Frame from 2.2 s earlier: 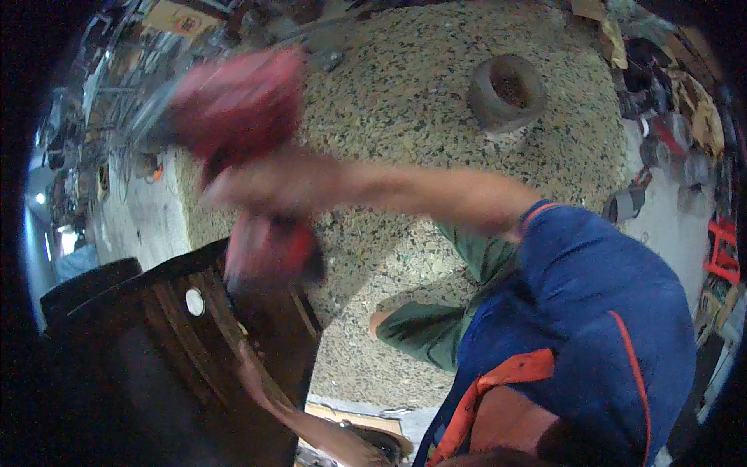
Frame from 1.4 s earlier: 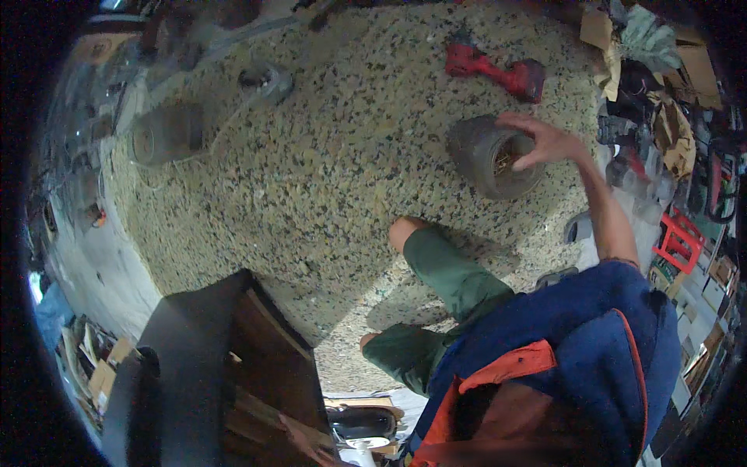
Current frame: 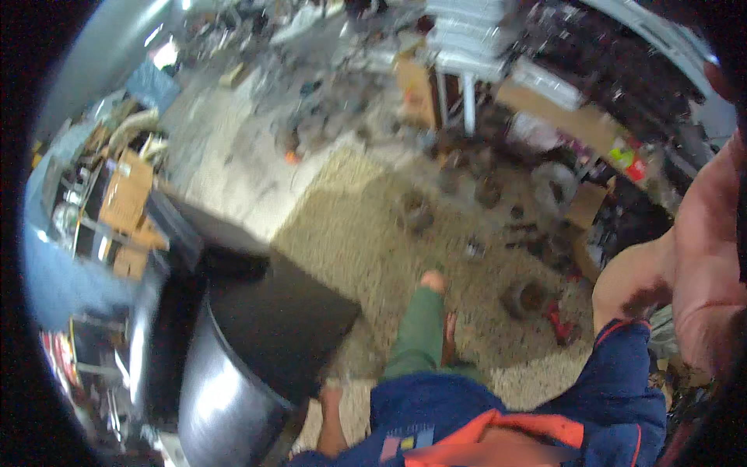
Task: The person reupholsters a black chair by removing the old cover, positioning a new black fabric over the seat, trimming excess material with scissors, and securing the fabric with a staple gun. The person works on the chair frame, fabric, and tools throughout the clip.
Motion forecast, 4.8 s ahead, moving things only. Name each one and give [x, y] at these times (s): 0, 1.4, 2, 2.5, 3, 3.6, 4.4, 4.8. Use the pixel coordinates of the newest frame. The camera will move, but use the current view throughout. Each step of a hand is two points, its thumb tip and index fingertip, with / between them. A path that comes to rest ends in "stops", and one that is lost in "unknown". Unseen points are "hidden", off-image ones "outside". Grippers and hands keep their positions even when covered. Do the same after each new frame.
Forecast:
black upholstered chair: [239, 333] [202, 385] [208, 371] [182, 373] [191, 356] [213, 341] [278, 277] [227, 316]
left hand: [340, 383]/[320, 379] [200, 454]/[199, 454] [207, 441]/[206, 431] [152, 395]/[156, 397] [156, 372]/[158, 368] [154, 344]/[156, 343] [243, 226]/[249, 223] [154, 252]/[163, 248]
right hand: [663, 227]/[679, 153] [587, 445]/[583, 440] [443, 452]/[447, 419] [279, 368]/[325, 334] [291, 349]/[321, 342] [308, 296]/[357, 288] [349, 245]/[388, 276] [296, 300]/[327, 318]

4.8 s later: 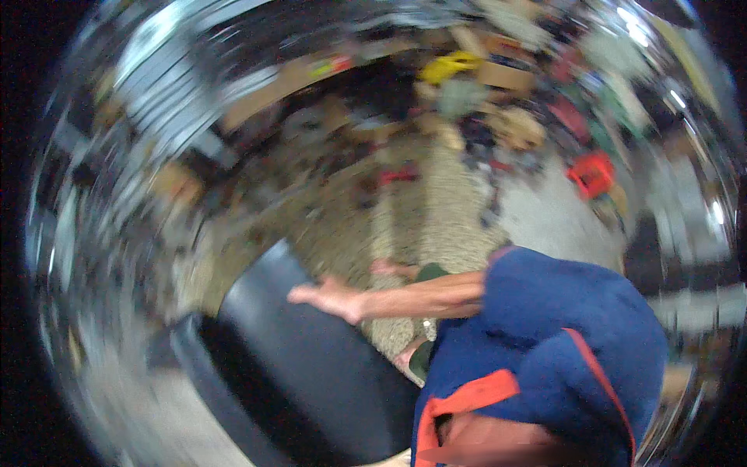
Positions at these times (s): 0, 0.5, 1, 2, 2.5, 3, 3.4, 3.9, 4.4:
black upholstered chair: [292, 374] outside [211, 394] outside [198, 460] [172, 436] outside outside outside
left hand: [229, 438]/[226, 432] outside outside outside outside outside outside [391, 423]/[387, 425] [389, 365]/[384, 358]
right hand: [292, 294]/[311, 297] [211, 335]/[224, 320] [169, 211]/[182, 210] [91, 366]/[98, 352] [75, 344]/[83, 336] [79, 299]/[90, 298] [82, 349]/[97, 346] unknown

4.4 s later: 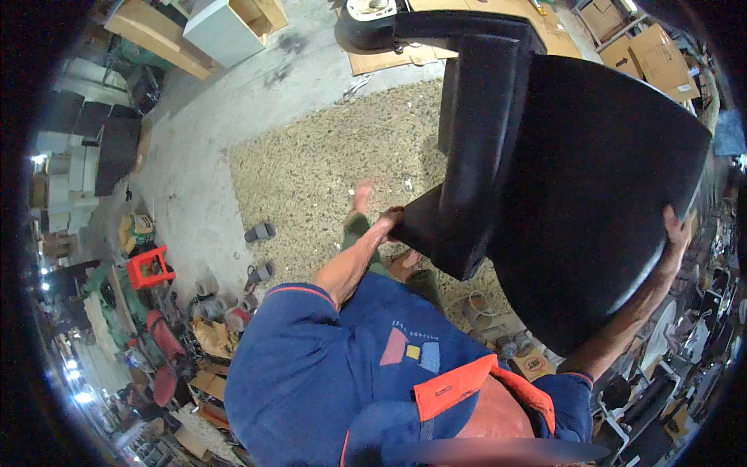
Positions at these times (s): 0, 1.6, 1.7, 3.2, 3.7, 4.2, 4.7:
black upholstered chair: [537, 169] [311, 162] [316, 166] [276, 240] stops
left hand: [404, 209]/[405, 212] [228, 203]/[241, 196] [229, 208]/[242, 201] [278, 359]/[284, 357] [229, 342]/[235, 341] [252, 363]/[256, 360] [324, 391]/[328, 388]
right hand: [668, 205]/[667, 191] [401, 202]/[410, 179] [400, 210]/[407, 190] [158, 363]/[141, 340] [105, 375]/[94, 371] [118, 338]/[113, 337] [290, 281]/[297, 276]

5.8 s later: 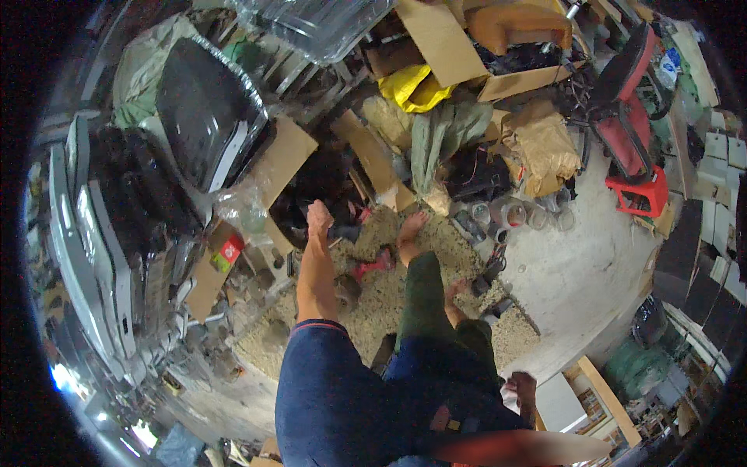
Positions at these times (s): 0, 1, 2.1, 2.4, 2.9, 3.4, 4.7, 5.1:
black fabric sheet: [321, 187] [487, 244] [578, 309] [614, 377] [543, 442] outside [411, 395] [414, 373]
left hand: [330, 216]/[324, 213] [352, 230]/[336, 211] [621, 323]/[633, 300] [632, 369]/[641, 359] [593, 426]/[594, 426] [532, 460]/outside [422, 414]/[433, 411] [415, 408]/[428, 408]
right hand: [515, 375]/[513, 374] [597, 309]/[594, 271] [518, 382]/[539, 363] [553, 421]/[570, 395] [496, 460]/[503, 447] outside [332, 276]/[331, 272] [312, 262]/[304, 261]

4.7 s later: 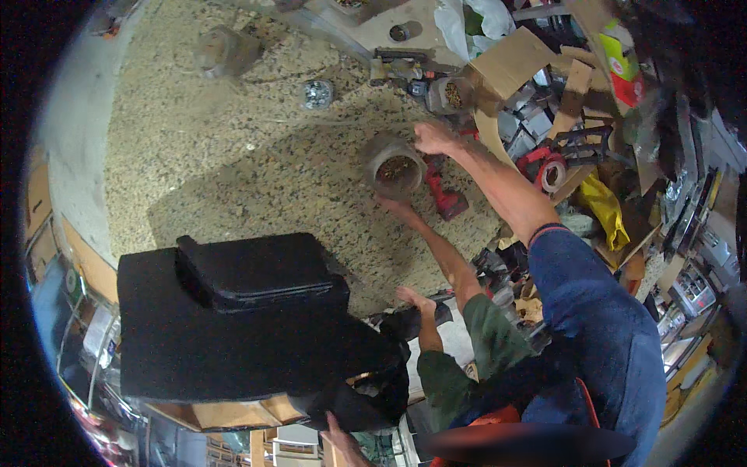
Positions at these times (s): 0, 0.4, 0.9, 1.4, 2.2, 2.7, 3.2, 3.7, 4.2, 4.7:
black fabric sheet: [356, 391] [366, 367] [354, 364] [351, 394] outside outside outside [208, 464] outside [227, 465]
yellow pneumatic staple gun: [399, 68] [399, 68] [391, 71] [197, 131] hidden [108, 406] [147, 401] [143, 407] [138, 420] [138, 420]
left hand: [327, 414]/[326, 409] [302, 389]/[303, 392] [306, 375]/[314, 379] [323, 406]/[335, 403] outside outside [176, 445]/[190, 446] [160, 427]/[164, 435] [198, 456]/[209, 445] [209, 463]/[216, 458]
right hand: [420, 139]/[422, 135] [408, 88]/[399, 71] [402, 75]/[398, 67] [166, 71]/[179, 84] unknown

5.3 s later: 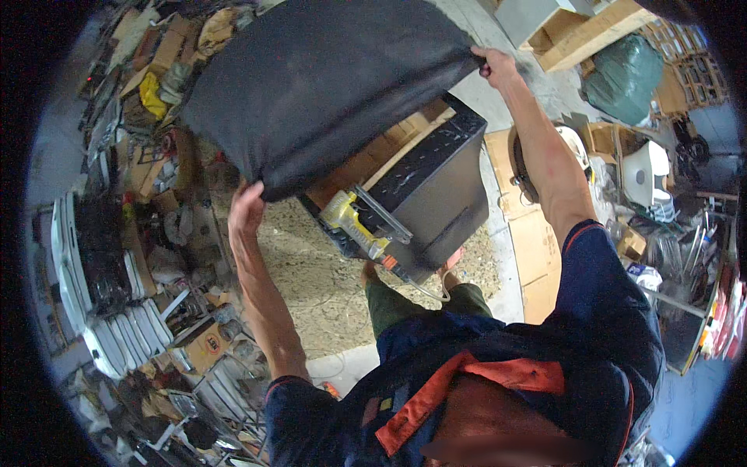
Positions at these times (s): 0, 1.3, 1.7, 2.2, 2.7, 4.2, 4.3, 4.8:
black fabric sheet: [327, 88] [357, 139] [354, 134] [355, 141] [353, 136] [358, 133] [355, 131] [332, 80]
yellow pneumatic staple gun: [362, 224] [362, 224] [362, 224] [362, 224] [381, 227] [489, 95] [484, 89] [483, 28]
left hand: [255, 177]/[260, 165] [299, 246]/[297, 241] [311, 252]/[307, 251] [321, 251]/[316, 243] [318, 250]/[314, 241] [311, 248]/[312, 247] [307, 245]/[309, 245] [205, 176]/[209, 178]
right hand: [471, 45]/[476, 48] [482, 87]/[483, 87] [484, 95]/[483, 87] [476, 95]/[485, 88] [359, 243]/[347, 216] [477, 89]/[483, 93] [472, 89]/[477, 92] [464, 16]/[467, 16]

